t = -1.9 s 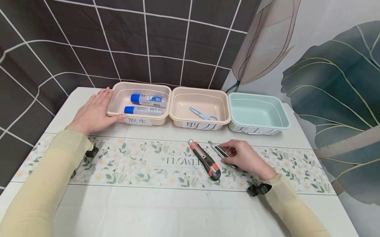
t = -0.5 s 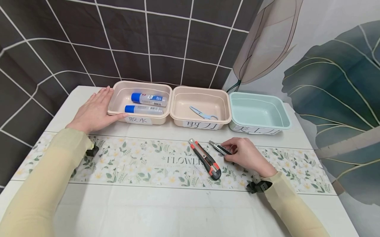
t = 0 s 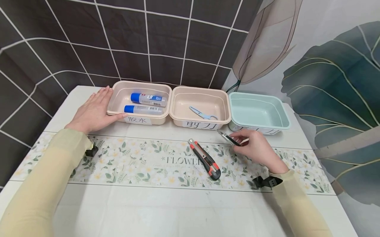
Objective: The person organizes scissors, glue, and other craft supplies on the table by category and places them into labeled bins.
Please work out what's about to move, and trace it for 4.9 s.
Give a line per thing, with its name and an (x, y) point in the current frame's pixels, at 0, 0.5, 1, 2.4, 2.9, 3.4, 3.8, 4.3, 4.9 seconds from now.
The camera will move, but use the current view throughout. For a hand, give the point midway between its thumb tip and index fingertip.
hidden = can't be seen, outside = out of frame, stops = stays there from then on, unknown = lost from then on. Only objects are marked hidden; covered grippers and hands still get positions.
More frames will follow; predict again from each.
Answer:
slim black and silver utility knife: (231, 140) (246, 124) (260, 108) (251, 112) (248, 116) stops
right hand: (235, 142) (249, 127) (263, 110) (253, 112) (253, 113) (255, 101) (257, 99) (253, 102) (237, 115)

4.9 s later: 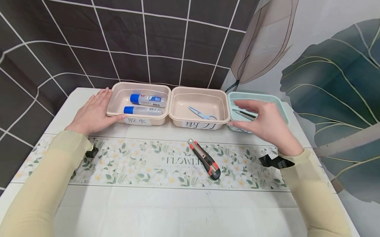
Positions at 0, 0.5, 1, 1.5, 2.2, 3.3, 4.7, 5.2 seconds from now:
large red and black utility knife: (204, 159) (204, 159) (204, 159) (204, 159) (204, 159) (207, 146) (261, 105) (262, 102)
right hand: (236, 114) (215, 135) (203, 153) (202, 157) (201, 155) (210, 148) (265, 101) (265, 98)

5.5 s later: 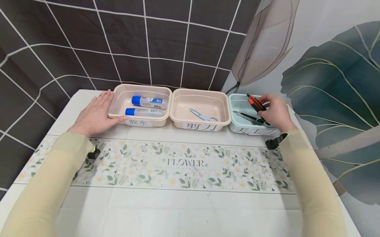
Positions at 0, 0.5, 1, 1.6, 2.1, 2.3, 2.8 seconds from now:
large red and black utility knife: (259, 108) (256, 111) (255, 111) (251, 115) stops
right hand: (262, 106) (260, 111) (258, 111) (257, 104) (261, 92) (260, 91) (240, 102)

